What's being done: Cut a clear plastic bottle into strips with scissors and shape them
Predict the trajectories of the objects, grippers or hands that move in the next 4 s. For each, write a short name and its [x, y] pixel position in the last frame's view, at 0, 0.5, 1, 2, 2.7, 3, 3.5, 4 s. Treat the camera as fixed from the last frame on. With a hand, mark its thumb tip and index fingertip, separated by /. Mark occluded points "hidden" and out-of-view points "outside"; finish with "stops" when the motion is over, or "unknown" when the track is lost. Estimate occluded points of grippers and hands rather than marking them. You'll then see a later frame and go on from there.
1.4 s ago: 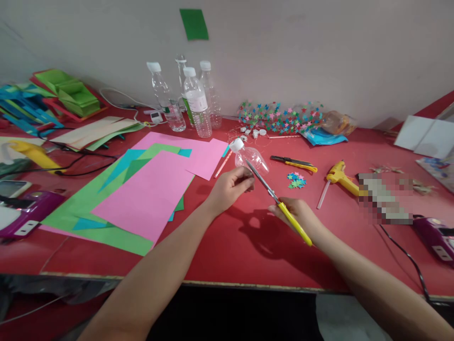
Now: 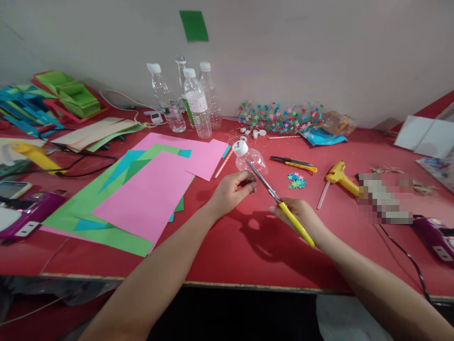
clear plastic bottle top with white cap: [250, 162] [251, 159] [241, 153] [241, 155] [243, 159] [246, 160] [250, 163] [249, 163]
left hand: [255, 185]/[254, 188] [255, 177]/[253, 182] [249, 168]/[245, 174] [249, 170]/[245, 176] [249, 174]/[246, 180] [252, 175]/[249, 182] [254, 180]/[252, 184] [254, 180]/[251, 185]

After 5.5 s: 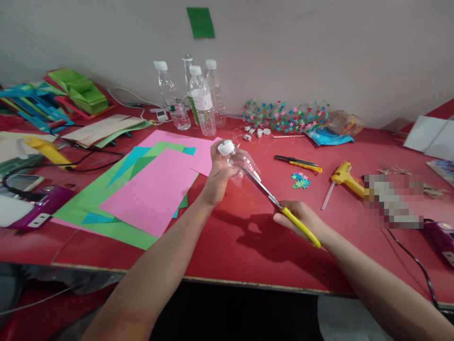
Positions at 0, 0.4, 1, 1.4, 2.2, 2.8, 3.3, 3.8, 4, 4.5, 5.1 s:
clear plastic bottle top with white cap: [240, 163] [235, 163] [239, 165] [238, 165] [242, 168] [243, 169] [244, 171] [244, 169] [216, 157] [229, 167] [247, 153]
scissors with yellow and red handles: [281, 207] [281, 209] [276, 210] [278, 210] [277, 210] [278, 209] [277, 209] [278, 205] [279, 208] [283, 186] [260, 176]
left hand: [239, 168]/[228, 143] [237, 171]/[230, 145] [237, 171]/[231, 149] [238, 172]/[232, 149] [242, 175]/[235, 150] [244, 177]/[236, 152] [247, 179]/[240, 156] [247, 175]/[238, 155] [224, 158]/[214, 146] [223, 150]/[231, 154] [235, 162]/[241, 164]
right hand: [268, 218]/[287, 223] [269, 218]/[285, 227] [264, 218]/[280, 228] [266, 214]/[276, 229] [262, 218]/[278, 228] [263, 216]/[279, 228] [263, 216]/[280, 227] [263, 213]/[278, 224] [263, 215]/[281, 223] [282, 194]/[287, 198] [260, 176]/[263, 172]

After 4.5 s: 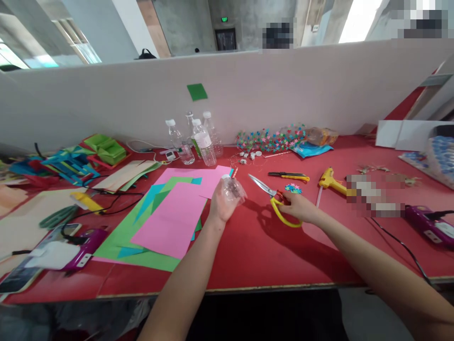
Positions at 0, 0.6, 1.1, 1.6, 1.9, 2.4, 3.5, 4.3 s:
clear plastic bottle top with white cap: [232, 189] [244, 175] [250, 179] [245, 179] [247, 181] [259, 176] [271, 189] [252, 182]
scissors with yellow and red handles: [277, 198] [258, 192] [268, 191] stops
left hand: [225, 177]/[231, 179] [236, 185]/[241, 185] [247, 192]/[251, 189] [246, 195]/[248, 189] [246, 195]/[249, 189] [258, 192]/[262, 186] [275, 204]/[277, 198] [266, 194]/[263, 193]
right hand: [279, 205]/[284, 207] [259, 193]/[261, 188] [261, 204]/[263, 209] [253, 213]/[253, 215] [258, 206]/[256, 206] [274, 192]/[278, 199] [285, 197]/[287, 181] [280, 201]/[276, 194]

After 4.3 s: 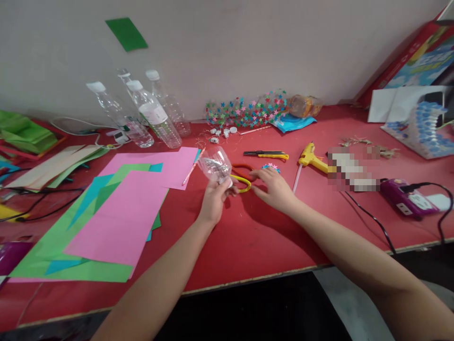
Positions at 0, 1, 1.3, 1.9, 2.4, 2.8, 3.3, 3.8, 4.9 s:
clear plastic bottle top with white cap: [216, 166] [223, 166] [258, 206] [241, 177] [247, 173] [245, 172] [241, 169] [246, 169] [245, 171]
left hand: [233, 180]/[232, 178] [235, 182]/[234, 181] [254, 207]/[258, 188] [248, 195]/[246, 182] [249, 191]/[244, 187] [247, 189]/[243, 188] [243, 184]/[239, 186] [242, 184]/[246, 188] [244, 182]/[245, 192]
right hand: [253, 186]/[248, 177] [242, 191]/[245, 161] [248, 183]/[246, 160] [250, 183]/[248, 161] [260, 180]/[258, 160] [260, 180]/[255, 163] [260, 184]/[260, 187] [256, 184]/[250, 183] [248, 188]/[245, 193]

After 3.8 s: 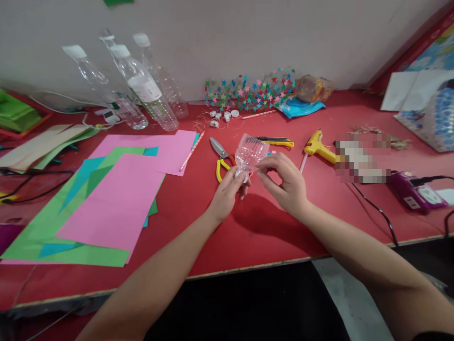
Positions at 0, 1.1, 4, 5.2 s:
clear plastic bottle top with white cap: [250, 155] [248, 157] [253, 158] [246, 164]
white wireless earbud: hidden hidden [166, 199] [117, 220]
left hand: [245, 171]/[248, 176] [247, 169]/[247, 180] [169, 205]/[162, 193] [249, 182]/[246, 162]
right hand: [261, 172]/[254, 170] [251, 176]/[248, 181] [248, 176]/[254, 156] [248, 181]/[247, 159]

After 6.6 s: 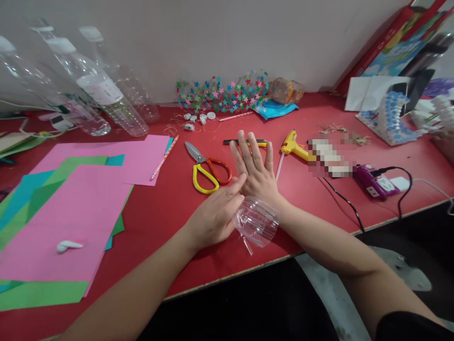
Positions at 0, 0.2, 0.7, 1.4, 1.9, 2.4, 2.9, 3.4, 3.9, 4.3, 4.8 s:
clear plastic bottle top with white cap: [256, 221] [256, 222] [256, 219] [214, 164] [224, 169] [224, 167] [226, 168] stops
left hand: [235, 210]/[245, 206] [235, 212]/[245, 209] [236, 211]/[247, 204] [222, 180]/[216, 169] [232, 188]/[219, 174] [227, 183]/[221, 172] stops
right hand: [237, 170]/[229, 139] [234, 172]/[229, 142] [234, 174]/[227, 144] [236, 172]/[235, 156] [231, 177]/[228, 154] [238, 170]/[235, 152] [241, 166]/[243, 162] [248, 164]/[238, 153] [246, 161]/[237, 157] stops

